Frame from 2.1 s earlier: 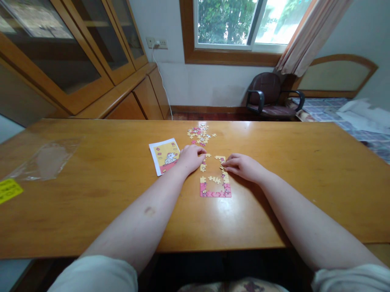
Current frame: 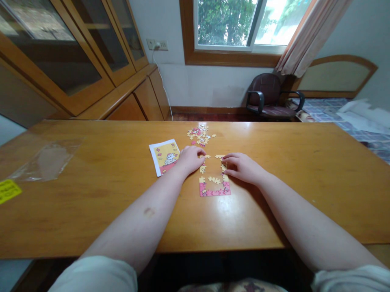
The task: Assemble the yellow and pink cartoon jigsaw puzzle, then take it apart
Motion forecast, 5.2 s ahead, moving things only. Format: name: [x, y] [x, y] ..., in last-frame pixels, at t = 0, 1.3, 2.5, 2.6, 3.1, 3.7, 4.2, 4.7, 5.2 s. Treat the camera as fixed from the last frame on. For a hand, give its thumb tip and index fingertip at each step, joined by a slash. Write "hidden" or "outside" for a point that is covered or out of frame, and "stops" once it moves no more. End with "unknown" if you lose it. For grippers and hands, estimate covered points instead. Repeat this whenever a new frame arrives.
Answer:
yellow edge piece: [217, 181] [218, 156] [213, 158] stops
left hand: [203, 157]/[205, 155] [205, 157]/[206, 155] [206, 157]/[207, 155] [206, 157]/[207, 156] [206, 157]/[207, 156] [206, 156]/[207, 155] [211, 159]/[212, 158] stops
right hand: [224, 172]/[221, 164] [222, 159]/[220, 158] [218, 157]/[217, 157] [218, 157]/[217, 158] [214, 158]/[214, 157] [215, 157]/[214, 156] [219, 157]/[219, 158] stops

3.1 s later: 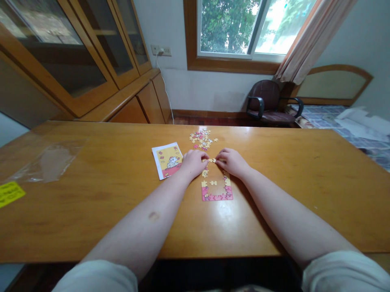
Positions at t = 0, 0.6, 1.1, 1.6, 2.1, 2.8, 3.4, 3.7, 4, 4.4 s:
yellow edge piece: [213, 182] [213, 182] [213, 182] [213, 182] [213, 182] [213, 182] [213, 182] [213, 183] [212, 179] [212, 162]
right hand: [216, 162]/[215, 160] [217, 161]/[215, 160] [221, 161]/[221, 162] [220, 161]/[220, 162] [220, 161]/[218, 162] [226, 156]/[223, 157] [216, 183]/[211, 183] [217, 184]/[211, 182] [218, 179]/[213, 182] [219, 166]/[214, 164]

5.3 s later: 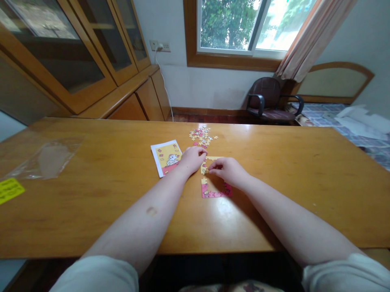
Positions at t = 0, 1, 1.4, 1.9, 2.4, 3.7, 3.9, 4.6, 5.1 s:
right hand: [210, 172]/[209, 172] [206, 176]/[202, 177] [206, 175]/[203, 176] [206, 177]/[203, 178] [205, 175]/[202, 176] [204, 181]/[203, 180] [205, 179]/[203, 180] [207, 179]/[206, 181] [212, 176]/[205, 179]

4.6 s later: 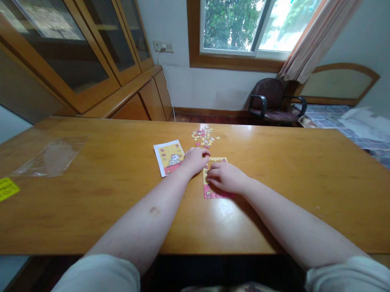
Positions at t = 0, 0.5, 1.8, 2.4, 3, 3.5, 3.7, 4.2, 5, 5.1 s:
left hand: [206, 156]/[210, 155] [207, 156]/[210, 155] [203, 207]/[206, 184] [204, 184]/[202, 159] [208, 187]/[208, 160] [207, 184]/[210, 168] [206, 184]/[210, 174] [205, 183]/[205, 178] [206, 184]/[207, 169] [206, 184]/[207, 169]
right hand: [209, 180]/[208, 181] [214, 176]/[207, 179] [231, 200]/[227, 174] [230, 187]/[230, 162] [226, 177]/[223, 159] [227, 179]/[222, 163] [228, 183]/[223, 172] [229, 183]/[227, 177] [228, 185]/[223, 166] [228, 185]/[223, 165]

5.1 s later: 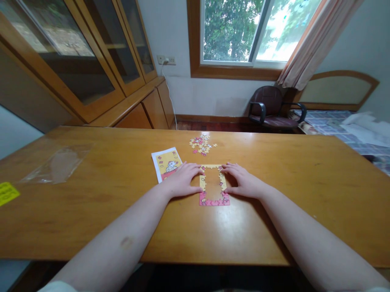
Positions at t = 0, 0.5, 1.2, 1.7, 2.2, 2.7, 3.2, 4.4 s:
left hand: [203, 191]/[204, 176] [202, 200]/[205, 186] [202, 199]/[204, 186] [203, 194]/[204, 183] [203, 194]/[204, 183] [204, 195]/[202, 167] [193, 167]/[188, 166] [196, 156]/[198, 159]
right hand: [225, 192]/[220, 172] [228, 199]/[223, 189] [228, 201]/[224, 191] [229, 200]/[223, 186] [227, 199]/[223, 185] [222, 193]/[219, 167] [226, 168]/[226, 164] [210, 158]/[209, 154]

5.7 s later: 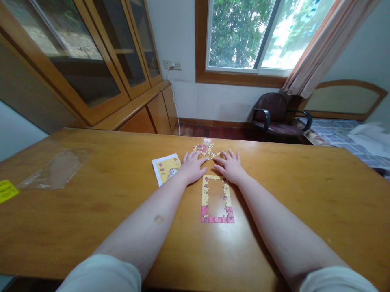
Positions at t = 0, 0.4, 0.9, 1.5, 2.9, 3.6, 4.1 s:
white patterned puzzle piece: hidden [214, 165] [215, 167] [222, 165] [222, 165] [222, 165] hidden
left hand: [207, 168]/[208, 159] [210, 168]/[212, 160] [204, 163]/[206, 156] [204, 164]/[207, 157] [207, 168]/[209, 159] [204, 165]/[208, 160] [200, 159]/[198, 153]
right hand: [214, 165]/[214, 159] [215, 161]/[217, 152] [213, 169]/[212, 172] [237, 155]/[231, 156] [221, 163]/[215, 157] [231, 154]/[229, 158] [221, 160]/[217, 159]

